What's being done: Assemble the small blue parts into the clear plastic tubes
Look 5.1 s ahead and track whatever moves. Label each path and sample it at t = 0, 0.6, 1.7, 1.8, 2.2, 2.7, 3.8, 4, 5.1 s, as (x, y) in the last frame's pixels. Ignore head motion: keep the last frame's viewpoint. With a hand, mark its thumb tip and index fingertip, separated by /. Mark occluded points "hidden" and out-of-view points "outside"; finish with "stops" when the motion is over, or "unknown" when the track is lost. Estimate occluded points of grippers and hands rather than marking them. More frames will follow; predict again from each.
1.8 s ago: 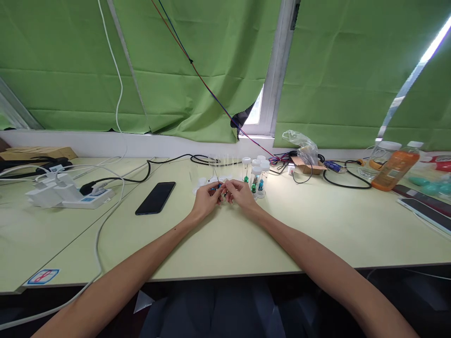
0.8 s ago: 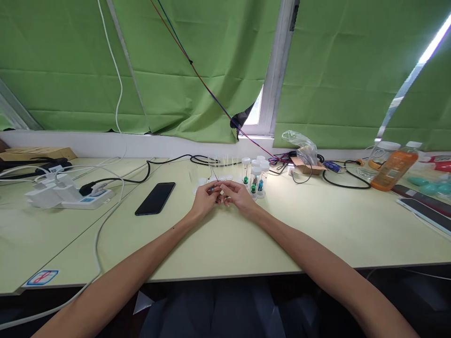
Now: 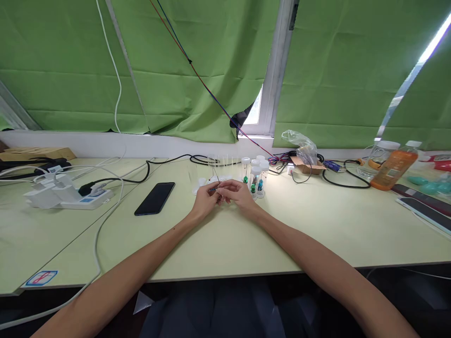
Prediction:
right hand: (219, 190)/(220, 188) (222, 184)/(222, 190) (221, 189)/(216, 186) (220, 189)/(217, 186) (220, 188)/(220, 187) (224, 182)/(222, 187) (222, 186)/(215, 185) (223, 185)/(216, 186) (221, 190)/(214, 187)

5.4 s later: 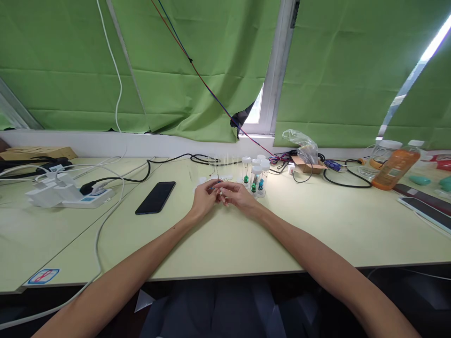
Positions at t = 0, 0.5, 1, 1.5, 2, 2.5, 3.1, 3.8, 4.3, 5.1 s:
left hand: (222, 189)/(226, 185) (221, 188)/(224, 183) (222, 191)/(227, 187) (222, 194)/(229, 192) (222, 192)/(228, 191) (221, 194)/(230, 190) (217, 199)/(229, 195) (218, 199)/(228, 199) (224, 187)/(224, 185) (224, 185)/(220, 184)
right hand: (222, 190)/(215, 187) (223, 191)/(217, 187) (221, 194)/(215, 193) (221, 195)/(217, 194) (221, 200)/(217, 199) (220, 199)/(217, 199) (221, 201)/(221, 204) (221, 201)/(222, 204) (223, 190)/(220, 194) (225, 186)/(230, 194)

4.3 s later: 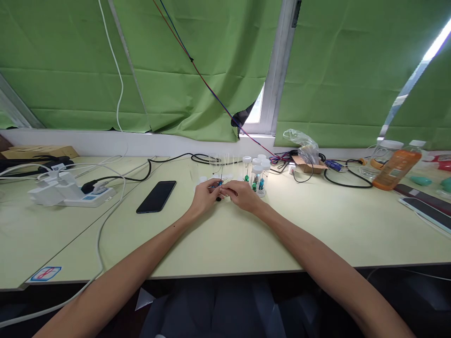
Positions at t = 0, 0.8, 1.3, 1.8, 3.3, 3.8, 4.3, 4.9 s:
right hand: (223, 190)/(220, 194) (226, 185)/(231, 193) (227, 185)/(231, 194) (226, 186)/(229, 194) (231, 199)/(234, 200) (230, 199)/(234, 200) (229, 200)/(234, 201) (231, 195)/(234, 194)

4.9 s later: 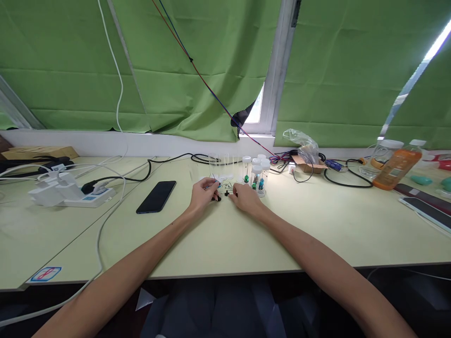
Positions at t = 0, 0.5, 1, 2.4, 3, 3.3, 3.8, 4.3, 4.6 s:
right hand: (231, 195)/(234, 194) (228, 197)/(227, 192) (228, 199)/(228, 196) (224, 193)/(225, 192) (220, 189)/(224, 194) (221, 189)/(225, 193) (223, 187)/(226, 190) stops

